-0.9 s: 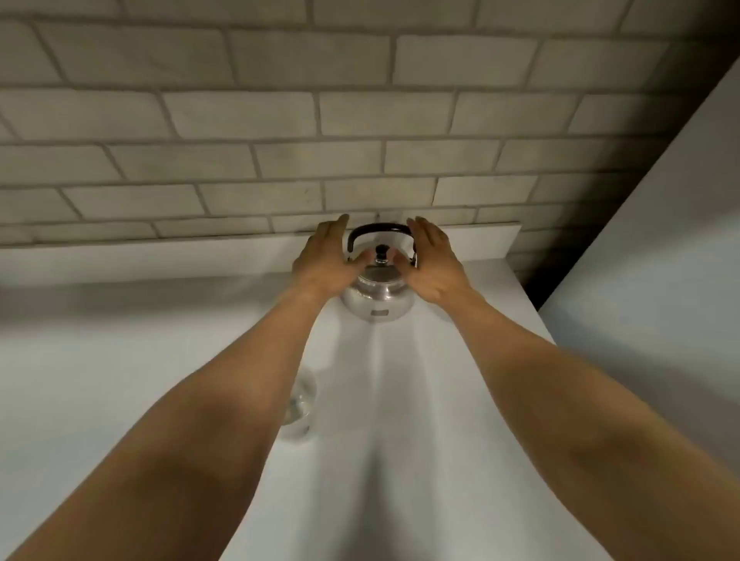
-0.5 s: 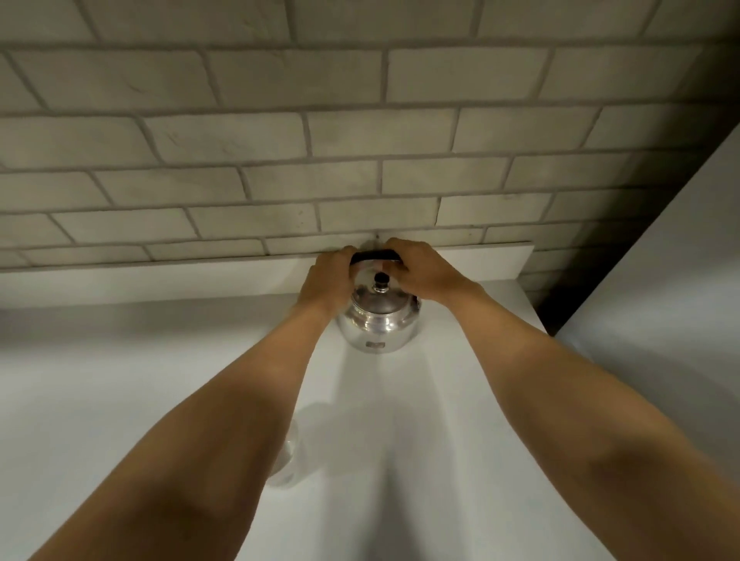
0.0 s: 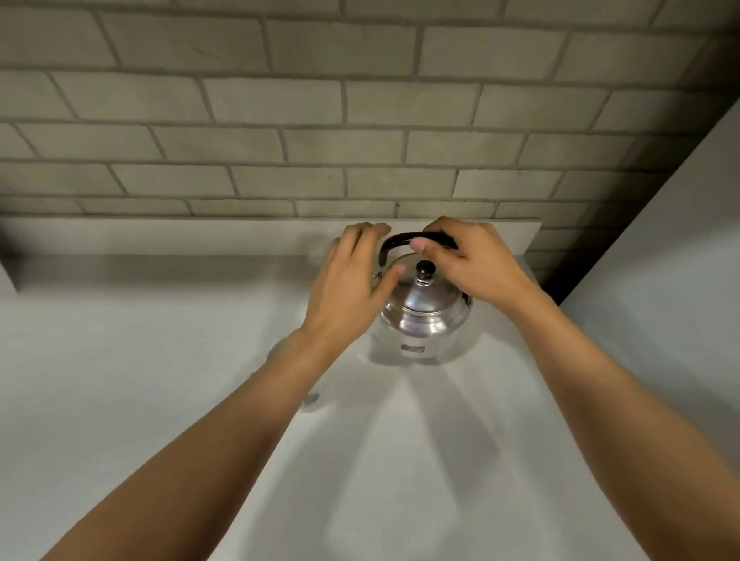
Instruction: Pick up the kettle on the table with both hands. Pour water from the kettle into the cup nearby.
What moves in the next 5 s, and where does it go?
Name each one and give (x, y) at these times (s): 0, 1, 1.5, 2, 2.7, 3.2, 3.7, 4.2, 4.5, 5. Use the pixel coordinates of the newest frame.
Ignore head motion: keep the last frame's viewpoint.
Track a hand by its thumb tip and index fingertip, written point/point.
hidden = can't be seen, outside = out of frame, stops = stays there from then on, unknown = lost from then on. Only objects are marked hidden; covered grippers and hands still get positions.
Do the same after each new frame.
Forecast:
silver metal kettle with black handle: (421, 307) (416, 367) (418, 370) (422, 356) (427, 347) (426, 338) (427, 334) (427, 332) (427, 331) (418, 338)
left hand: (399, 265)/(388, 233) (416, 386)/(388, 331) (404, 381)/(378, 330) (403, 364)/(374, 314) (401, 353)/(370, 307) (394, 348)/(361, 303) (395, 344)/(362, 303) (391, 343)/(360, 302) (392, 343)/(361, 302) (382, 346)/(355, 306)
right hand: (417, 239)/(420, 244) (379, 299)/(382, 294) (337, 306)/(336, 291) (310, 308)/(312, 291) (296, 304)/(314, 292) (288, 301)/(304, 288) (287, 301)/(305, 290) (287, 302)/(301, 289) (287, 300)/(303, 287) (282, 305)/(300, 294)

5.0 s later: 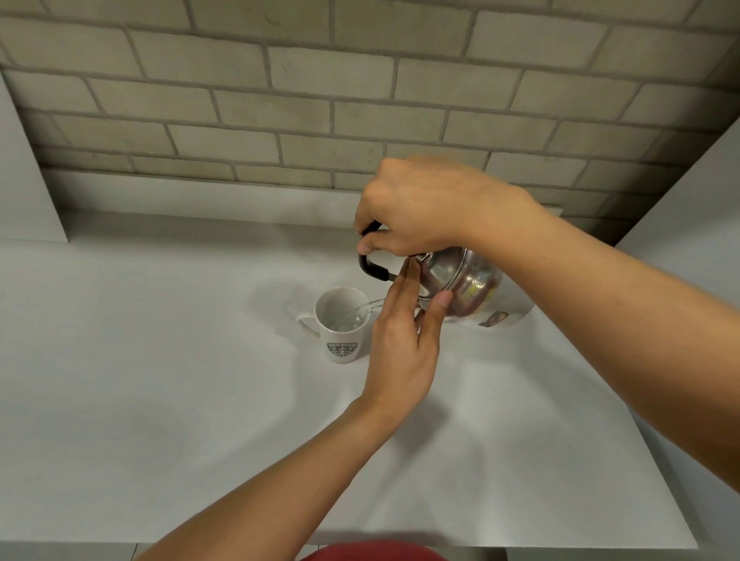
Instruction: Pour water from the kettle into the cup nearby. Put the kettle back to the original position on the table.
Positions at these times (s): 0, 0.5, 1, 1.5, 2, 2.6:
silver metal kettle with black handle: (469, 281) (454, 302) (466, 314) (454, 283) (425, 239) (419, 228)
left hand: (436, 289)/(408, 256) (436, 310)/(414, 269) (426, 261)/(418, 231) (435, 229)/(447, 213) (397, 199)/(415, 180) (401, 186)/(414, 174)
right hand: (355, 244)/(366, 239) (376, 245)/(371, 236) (450, 248)/(446, 228) (500, 240)/(490, 220) (461, 203)/(453, 210) (455, 197)/(446, 187)

